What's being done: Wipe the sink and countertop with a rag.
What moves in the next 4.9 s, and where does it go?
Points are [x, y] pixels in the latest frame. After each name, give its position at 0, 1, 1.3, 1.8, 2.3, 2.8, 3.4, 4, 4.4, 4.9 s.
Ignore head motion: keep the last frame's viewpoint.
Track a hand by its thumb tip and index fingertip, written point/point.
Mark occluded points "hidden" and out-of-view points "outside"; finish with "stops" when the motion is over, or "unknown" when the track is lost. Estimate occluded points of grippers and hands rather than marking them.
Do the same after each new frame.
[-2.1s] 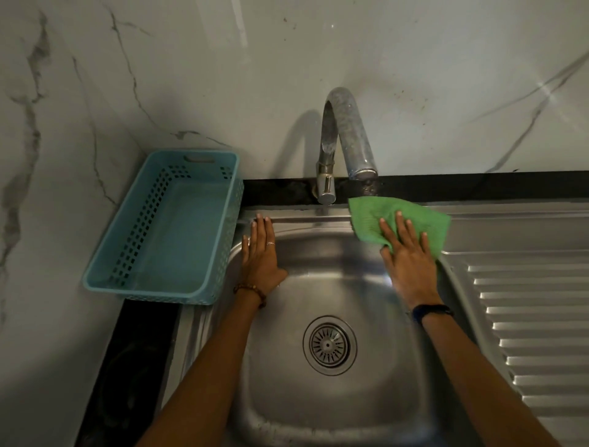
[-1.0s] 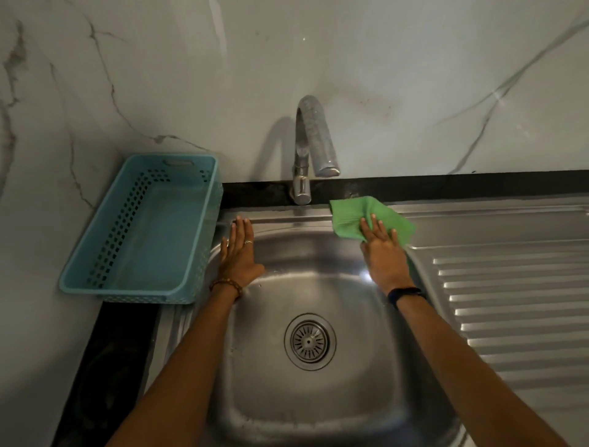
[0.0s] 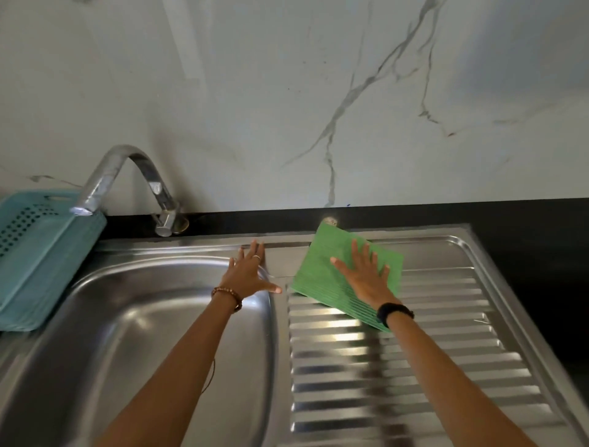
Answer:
green cleaning cloth: [345, 273] [301, 286] [301, 272] [414, 270] [337, 260] [457, 262] [459, 248] [482, 293] [477, 291] [336, 294]
left hand: [281, 290]/[260, 240] [255, 291]/[255, 234] [258, 278]/[252, 229] [323, 309]/[295, 253] [332, 296]/[293, 246] [465, 313]/[409, 265] [463, 317]/[404, 266] [465, 317]/[404, 264] [346, 328]/[321, 291] [321, 352]/[275, 308]
right hand: [333, 258]/[356, 238] [270, 296]/[268, 270] [272, 278]/[270, 252] [384, 263]/[396, 244] [315, 268]/[309, 246] [440, 266]/[438, 242] [434, 246]/[448, 224] [453, 288]/[461, 265] [447, 283]/[453, 261] [308, 294]/[309, 269]

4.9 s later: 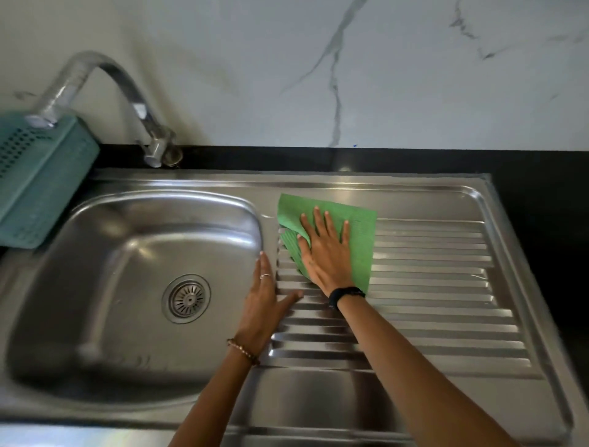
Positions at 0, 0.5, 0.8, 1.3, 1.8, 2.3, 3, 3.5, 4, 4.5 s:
green cleaning cloth: [329, 238] [292, 244] [347, 253] [473, 257] [502, 299] [489, 270] [295, 248] [303, 276] [457, 282] [498, 303]
left hand: [306, 291]/[264, 247] [301, 289]/[252, 248] [339, 300]/[304, 256] [421, 323]/[384, 267] [422, 324]/[386, 269] [396, 316]/[368, 266] [313, 323]/[256, 279] [314, 322]/[257, 288] [438, 338]/[388, 286] [379, 335]/[339, 292]
right hand: [300, 235]/[304, 211] [261, 256]/[254, 233] [326, 257]/[318, 232] [454, 260]/[449, 236] [478, 303]/[478, 270] [463, 271]/[474, 246] [271, 259]/[271, 229] [283, 299]/[271, 268] [436, 291]/[432, 259] [471, 307]/[476, 275]

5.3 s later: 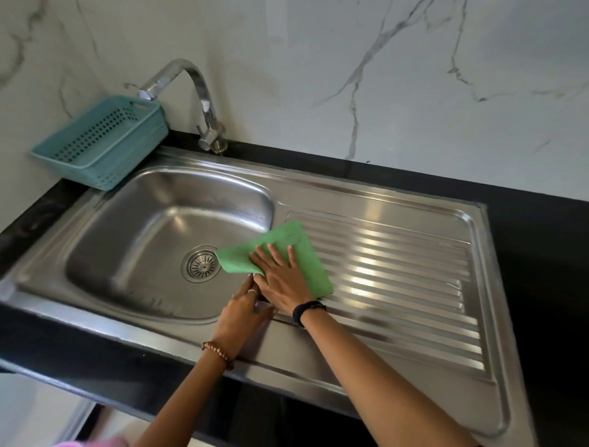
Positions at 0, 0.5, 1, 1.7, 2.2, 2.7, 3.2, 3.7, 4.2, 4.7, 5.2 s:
green cleaning cloth: [278, 258] [436, 303] [459, 326] [281, 261] [374, 296] [470, 330] [303, 288] [289, 298] [458, 340] [396, 335] [262, 301]
left hand: [277, 308]/[266, 285] [380, 340]/[375, 302] [338, 320]/[324, 281] [291, 313]/[258, 271] [337, 328]/[338, 297] [321, 324]/[321, 283] [264, 323]/[251, 281] [266, 337]/[262, 305] [354, 377]/[352, 324] [271, 338]/[261, 294] [233, 340]/[223, 313]
right hand: [255, 273]/[252, 249] [418, 307]/[417, 277] [439, 326]/[447, 298] [258, 272]/[256, 249] [361, 309]/[353, 282] [446, 334]/[470, 314] [281, 296]/[296, 270] [274, 314]/[272, 286] [460, 357]/[475, 335] [377, 346]/[391, 320] [249, 326]/[251, 296]

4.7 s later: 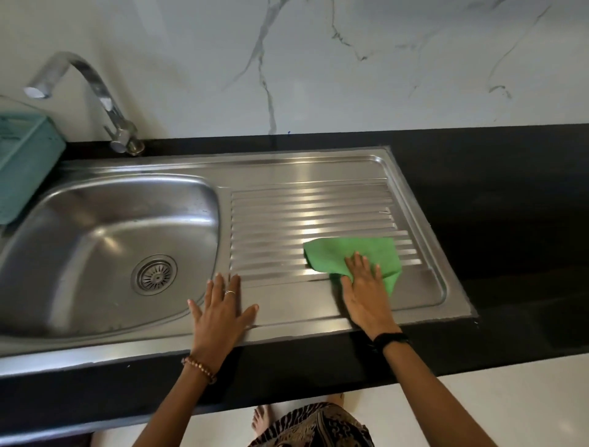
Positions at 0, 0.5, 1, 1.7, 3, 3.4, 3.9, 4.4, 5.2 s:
green cleaning cloth: [356, 260] [236, 273] [340, 268] [404, 287] [306, 318] [177, 314] [193, 328] [62, 352] [24, 354]
left hand: [255, 302]/[232, 269] [220, 317]/[201, 300] [309, 310]/[297, 276] [313, 310]/[307, 282] [226, 328]/[208, 314] [110, 348]/[108, 324] [93, 340]/[91, 332] [9, 338]/[29, 321] outside/[23, 321]
right hand: [345, 273]/[349, 251] [231, 299]/[224, 273] [340, 291]/[336, 264] [419, 309]/[407, 285] [327, 355]/[299, 313] [175, 335]/[159, 318] [208, 348]/[192, 329] [66, 359]/[52, 341] [38, 358]/[30, 339]

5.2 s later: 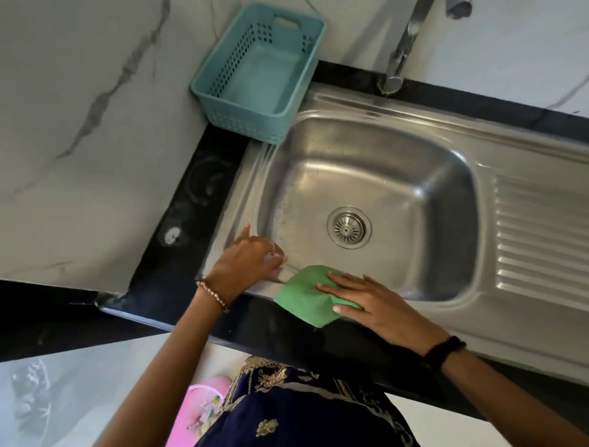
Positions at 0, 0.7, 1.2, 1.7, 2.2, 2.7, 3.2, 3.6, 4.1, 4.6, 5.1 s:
green cleaning cloth: [316, 294] [262, 268] [260, 164] [250, 203] [308, 119] [374, 121] [359, 116] [444, 141] [452, 252] [315, 264] [302, 198]
left hand: [278, 260]/[286, 251] [257, 216]/[248, 187] [256, 201]/[244, 172] [264, 123]/[274, 106] [264, 107]/[271, 104] [261, 123]/[273, 110] [332, 137]/[342, 91] [336, 141]/[337, 105] [325, 252]/[320, 211] [260, 220]/[259, 198] [250, 188]/[255, 174]
right hand: [332, 304]/[316, 279] [261, 278]/[254, 253] [258, 175]/[266, 153] [243, 213]/[250, 185] [275, 129]/[276, 112] [376, 143]/[377, 108] [353, 134]/[352, 104] [452, 162]/[459, 132] [466, 266]/[465, 232] [328, 279]/[327, 249] [311, 181]/[297, 172]

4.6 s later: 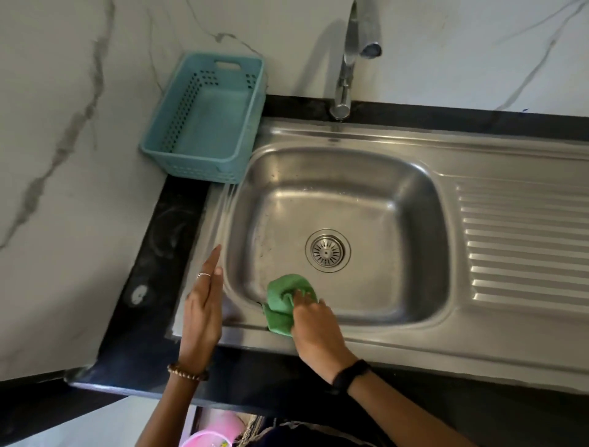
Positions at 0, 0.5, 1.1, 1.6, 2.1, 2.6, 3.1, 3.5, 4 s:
green cleaning cloth: [288, 301] [260, 241] [360, 251] [359, 271] [352, 262] [316, 256] [319, 258] stops
left hand: [220, 270]/[219, 246] [204, 241]/[212, 223] [281, 215]/[328, 222] [259, 250]/[320, 248] [313, 220]/[331, 206] [261, 220]/[322, 215] [266, 222]/[330, 221] [303, 237]/[332, 235] [299, 261]/[301, 235]
right hand: [302, 316]/[299, 284] [265, 224]/[252, 217] [449, 209]/[390, 212] [422, 228]/[401, 234] [354, 232]/[330, 238] [322, 218]/[313, 202] [338, 205]/[338, 202] [332, 214]/[333, 211] [335, 248]/[327, 237]

